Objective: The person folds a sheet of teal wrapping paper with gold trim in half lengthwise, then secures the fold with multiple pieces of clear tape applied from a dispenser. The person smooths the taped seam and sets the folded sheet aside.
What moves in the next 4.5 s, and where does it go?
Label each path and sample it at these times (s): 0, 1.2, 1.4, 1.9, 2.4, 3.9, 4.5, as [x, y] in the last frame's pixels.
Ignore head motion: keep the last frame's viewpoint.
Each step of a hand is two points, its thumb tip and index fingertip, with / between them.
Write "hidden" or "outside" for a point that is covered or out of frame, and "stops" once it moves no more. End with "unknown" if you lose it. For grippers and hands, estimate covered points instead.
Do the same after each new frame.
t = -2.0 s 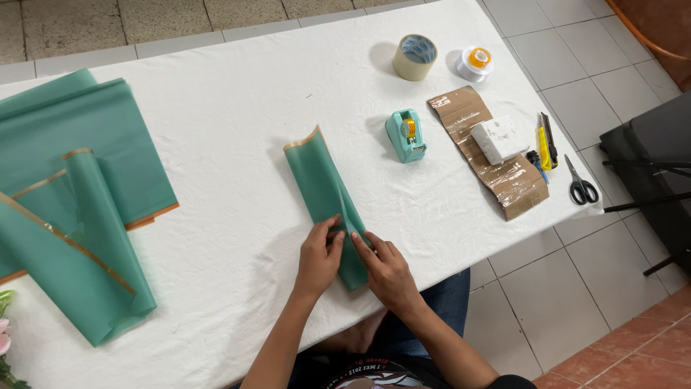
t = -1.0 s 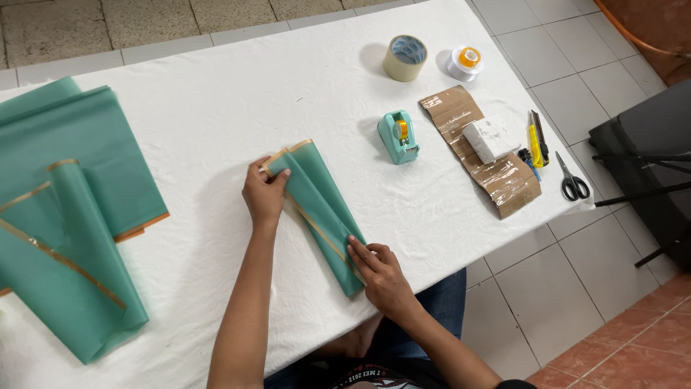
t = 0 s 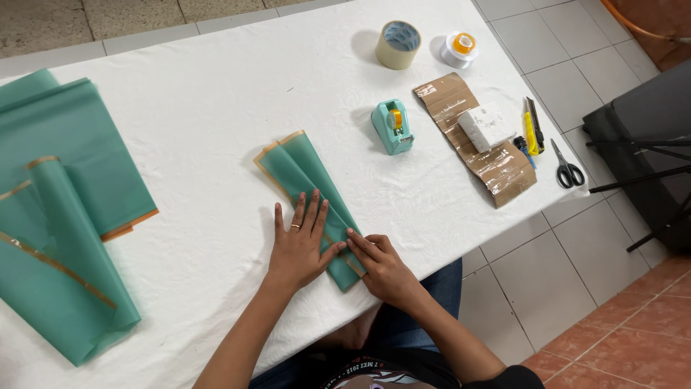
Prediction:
left hand: [346, 245]/[327, 202] [353, 254]/[347, 229] [359, 261]/[349, 231] [359, 261]/[349, 231] [356, 260]/[353, 233] [365, 280]/[376, 255] [365, 281]/[374, 257]
right hand: [368, 261]/[346, 239] [364, 253]/[363, 244] [407, 144]/[414, 143] [277, 160]/[255, 140] [270, 150]/[272, 152] [400, 140]/[412, 127] [268, 148]/[273, 147]

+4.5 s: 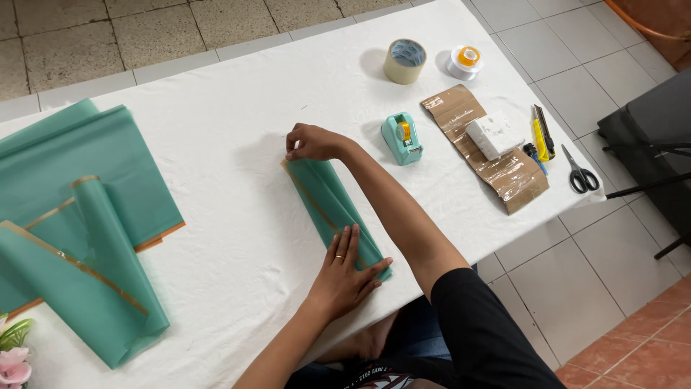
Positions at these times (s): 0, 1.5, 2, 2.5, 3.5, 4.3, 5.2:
left hand: [383, 282]/[391, 259] [387, 299]/[386, 252] [387, 304]/[393, 258] [390, 305]/[395, 258] [387, 286]/[364, 240] [366, 257]/[360, 223] [362, 257]/[361, 224]
right hand: [287, 157]/[292, 156] [409, 140]/[411, 143] [416, 155]/[414, 157] [377, 219]/[377, 216] [371, 232]/[389, 194] stops

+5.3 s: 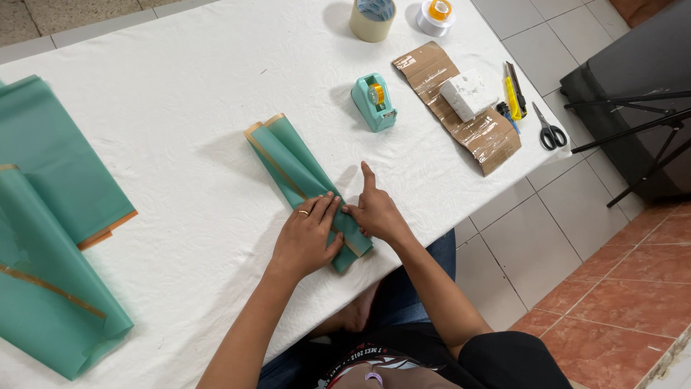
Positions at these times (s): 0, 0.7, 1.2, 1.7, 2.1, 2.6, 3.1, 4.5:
left hand: [341, 235]/[337, 201] [343, 237]/[336, 213] [347, 242]/[334, 219] [357, 251]/[336, 219] [357, 251]/[336, 218] [356, 251]/[338, 214] [348, 256]/[334, 212] [334, 224]/[330, 213]
right hand: [347, 210]/[364, 168] [341, 202]/[351, 178] [396, 135]/[407, 121] [388, 99]/[388, 102] [392, 126]/[391, 127] [363, 204]/[361, 197] [341, 223]/[357, 189] [337, 229]/[353, 197]

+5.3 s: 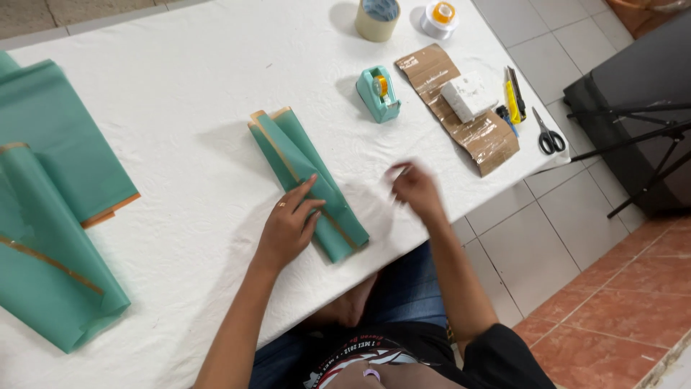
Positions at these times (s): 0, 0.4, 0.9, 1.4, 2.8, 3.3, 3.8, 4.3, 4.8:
folded teal wrapping paper with gold trim: [308, 184] [309, 186] [319, 179] [322, 191] [319, 259] [234, 201] [262, 227] [291, 230] [278, 214]
left hand: [319, 210]/[324, 204] [315, 214]/[272, 209] [324, 205]/[287, 185] [319, 225]/[314, 215] [316, 316]/[326, 296] [288, 263]/[283, 241] [252, 213]/[249, 195] [227, 184]/[221, 170] [289, 227]/[290, 207]
right hand: [395, 181]/[393, 170] [386, 90]/[392, 99] [387, 98]/[391, 102] [326, 196]/[336, 167] [332, 172]/[322, 174] [321, 236]/[305, 235] [314, 266]/[306, 268] [333, 260]/[326, 264] [315, 245]/[310, 249]

